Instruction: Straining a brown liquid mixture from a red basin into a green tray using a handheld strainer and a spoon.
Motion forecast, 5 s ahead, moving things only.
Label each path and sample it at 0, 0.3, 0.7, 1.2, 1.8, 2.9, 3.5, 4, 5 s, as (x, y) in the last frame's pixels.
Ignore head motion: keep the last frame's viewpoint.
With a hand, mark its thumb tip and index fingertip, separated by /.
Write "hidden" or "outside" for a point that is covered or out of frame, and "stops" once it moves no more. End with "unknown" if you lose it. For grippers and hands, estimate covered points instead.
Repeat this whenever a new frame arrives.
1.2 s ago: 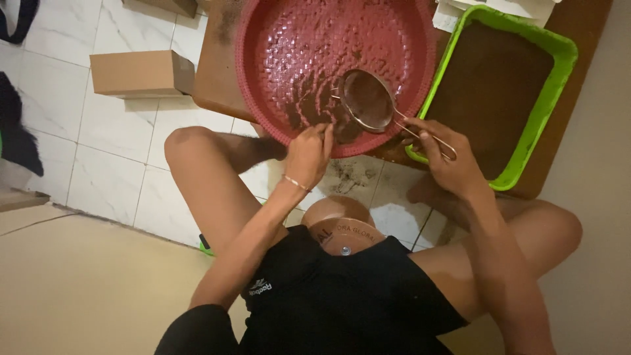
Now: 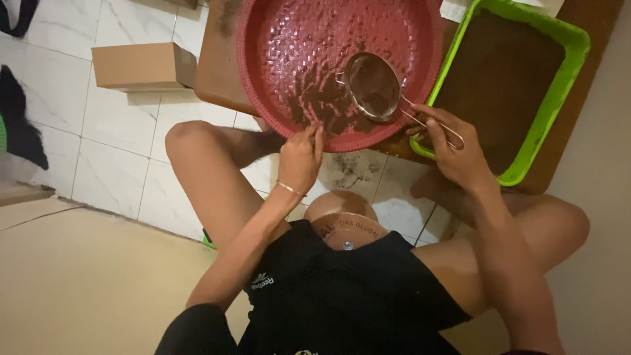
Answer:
round metal mesh strainer: (374, 87) (372, 90) (367, 87) (367, 69) (352, 63) (327, 56) (258, 8) (253, 4) (268, 3)
metal spoon: (319, 118) (342, 118) (348, 97) (324, 79) (391, 110) (389, 145) (297, 84) (333, 72) (353, 107)
left hand: (324, 131)/(320, 130) (321, 107)/(330, 136) (332, 125)/(342, 110) (290, 77)/(307, 83) (355, 105)/(368, 105) (336, 102)/(343, 103) (245, 59)/(247, 75) (241, 58)/(243, 74) (254, 57)/(258, 70)
right hand: (427, 120)/(408, 107) (428, 119)/(409, 105) (425, 120)/(408, 103) (425, 105)/(413, 87) (391, 136)/(387, 122) (384, 132)/(373, 144) (317, 91)/(317, 82) (346, 75)/(339, 61) (366, 97)/(360, 97)

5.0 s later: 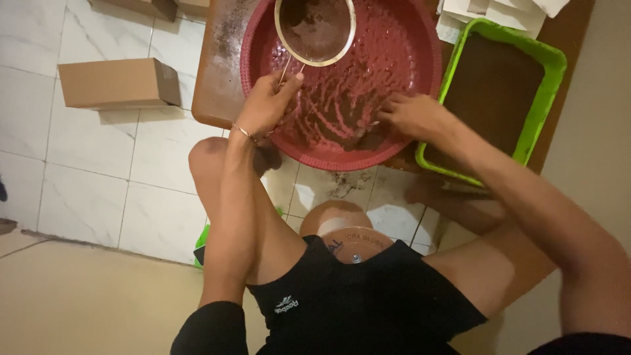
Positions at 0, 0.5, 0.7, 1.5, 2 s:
round metal mesh strainer: (315, 27) (324, 27) (324, 29) (335, 37) (332, 32)
metal spoon: (375, 123) (346, 111) (373, 119) (393, 96) (391, 109)
left hand: (298, 78)/(299, 90) (309, 78)/(308, 88) (309, 80)/(309, 88) (313, 86)/(313, 92) (311, 88)/(309, 95)
right hand: (389, 114)/(382, 114) (364, 110)/(354, 106) (394, 110)/(383, 109) (413, 104)/(410, 103) (408, 107)/(402, 108)

